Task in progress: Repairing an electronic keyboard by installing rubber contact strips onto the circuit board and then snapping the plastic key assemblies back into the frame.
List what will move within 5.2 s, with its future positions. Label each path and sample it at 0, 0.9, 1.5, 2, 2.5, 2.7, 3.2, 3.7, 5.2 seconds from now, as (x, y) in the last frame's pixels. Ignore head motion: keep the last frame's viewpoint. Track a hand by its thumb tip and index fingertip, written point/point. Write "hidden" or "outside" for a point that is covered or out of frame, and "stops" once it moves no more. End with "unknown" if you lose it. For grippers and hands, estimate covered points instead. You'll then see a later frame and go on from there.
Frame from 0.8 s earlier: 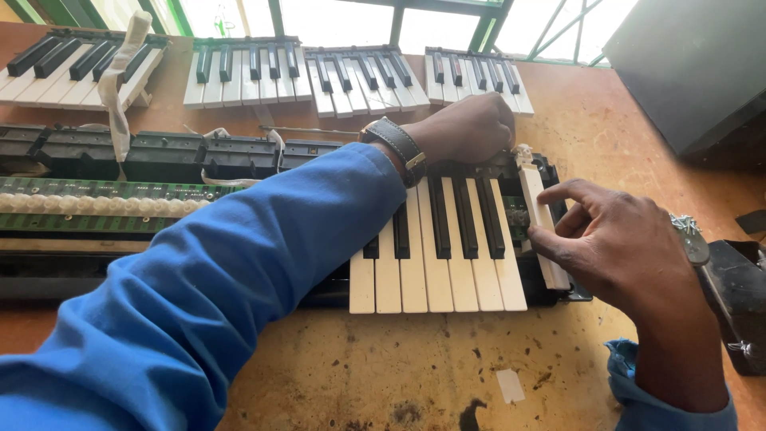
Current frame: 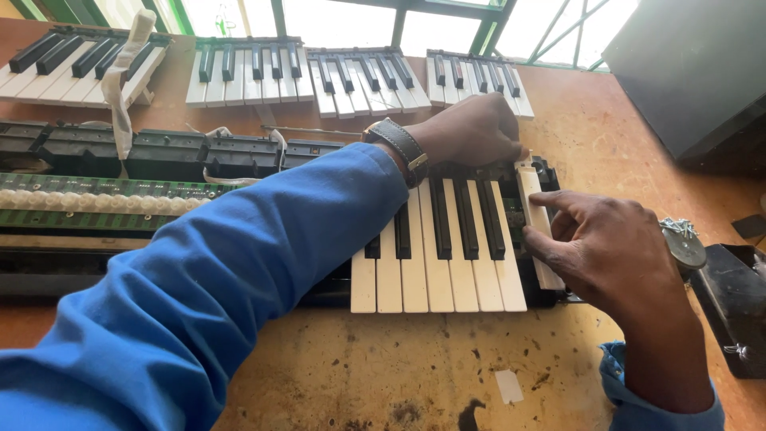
single white piano key: (537, 223) (538, 223) (538, 219) (539, 220) (539, 221) (537, 222) (541, 223) (542, 220) (538, 243)
left hand: (528, 154)/(497, 160) (500, 141)/(491, 152) (530, 157)/(512, 163) (503, 140)/(510, 156) (528, 150)/(504, 153) (519, 148)/(512, 137) (533, 153)/(503, 159) (526, 141)/(497, 153) (409, 322)/(379, 214)
right hand: (524, 229)/(527, 203) (520, 239)/(537, 199) (522, 224)/(534, 191) (521, 226)/(532, 200) (518, 225)/(532, 203) (513, 229)/(530, 204) (530, 239)/(548, 230) (524, 228)/(551, 220) (530, 225)/(532, 225)

